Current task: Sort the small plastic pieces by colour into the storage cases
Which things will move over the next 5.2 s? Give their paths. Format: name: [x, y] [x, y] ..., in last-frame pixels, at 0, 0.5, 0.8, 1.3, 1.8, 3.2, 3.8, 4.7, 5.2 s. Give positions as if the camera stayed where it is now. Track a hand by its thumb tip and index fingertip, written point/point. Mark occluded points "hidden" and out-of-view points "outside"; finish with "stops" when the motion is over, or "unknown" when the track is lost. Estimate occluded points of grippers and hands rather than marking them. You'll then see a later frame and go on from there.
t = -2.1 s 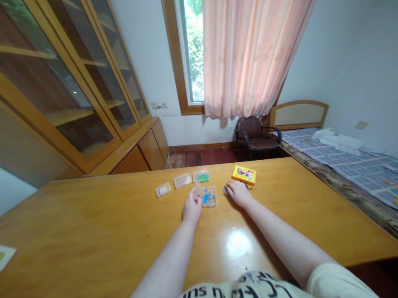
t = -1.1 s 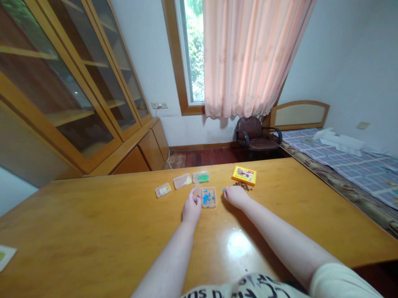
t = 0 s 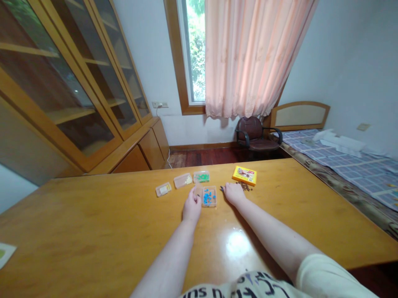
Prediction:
left hand: [198, 196]/[195, 188] [198, 196]/[195, 188] [198, 196]/[195, 188] [198, 197]/[196, 188] [196, 195]/[195, 187] [202, 198]/[206, 187] [213, 207]/[217, 196] [202, 197]/[201, 187] [216, 202]/[214, 188]
right hand: [223, 188]/[228, 189] [223, 191]/[224, 194] [218, 188]/[221, 192] [229, 182]/[227, 187] [197, 238]/[196, 228] [226, 194]/[225, 184] [221, 203]/[216, 196] [217, 208]/[214, 200] [221, 202]/[218, 195]

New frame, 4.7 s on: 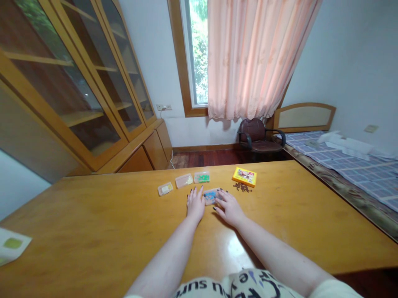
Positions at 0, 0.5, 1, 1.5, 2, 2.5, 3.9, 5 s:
clear case of blue pieces: [211, 197] [215, 197] [204, 173] stops
yellow storage case: [244, 177] [244, 177] [244, 177] [244, 177] [241, 176] [236, 178] [216, 203] [200, 199]
left hand: [203, 197]/[202, 187] [215, 203]/[214, 189] [203, 177]/[205, 169] [199, 203]/[198, 190] [182, 211]/[184, 203] [195, 209]/[191, 197] [194, 205]/[205, 193] [198, 199]/[202, 194]
right hand: [216, 209]/[214, 200] [221, 202]/[218, 196] [225, 198]/[222, 193] [239, 184]/[240, 179] [245, 184]/[244, 174] [235, 185]/[236, 173] [228, 195]/[223, 195] [236, 183]/[243, 179]

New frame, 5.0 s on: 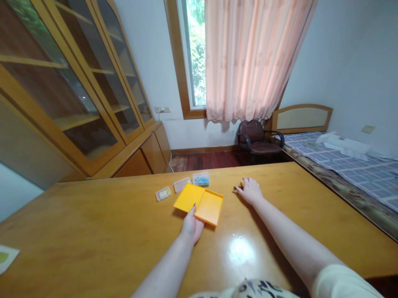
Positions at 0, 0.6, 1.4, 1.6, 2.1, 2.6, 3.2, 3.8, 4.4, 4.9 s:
yellow storage case: [200, 204] [206, 201] stops
left hand: [197, 204]/[201, 199] [205, 201]/[207, 195] stops
right hand: [236, 186]/[243, 181] [232, 187]/[234, 187] [231, 188]/[232, 191] [219, 189]/[219, 194] [220, 189]/[219, 193] [241, 199]/[247, 187] [234, 189]/[237, 185] [236, 188]/[238, 189] stops

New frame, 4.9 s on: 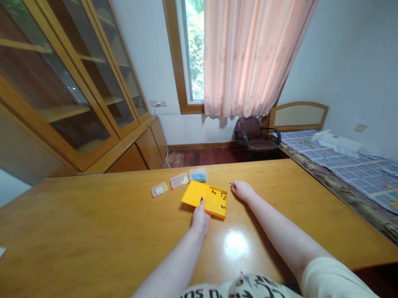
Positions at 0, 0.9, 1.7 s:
right hand: [232, 186]/[234, 189] [228, 190]/[226, 185] [242, 190]/[249, 191]

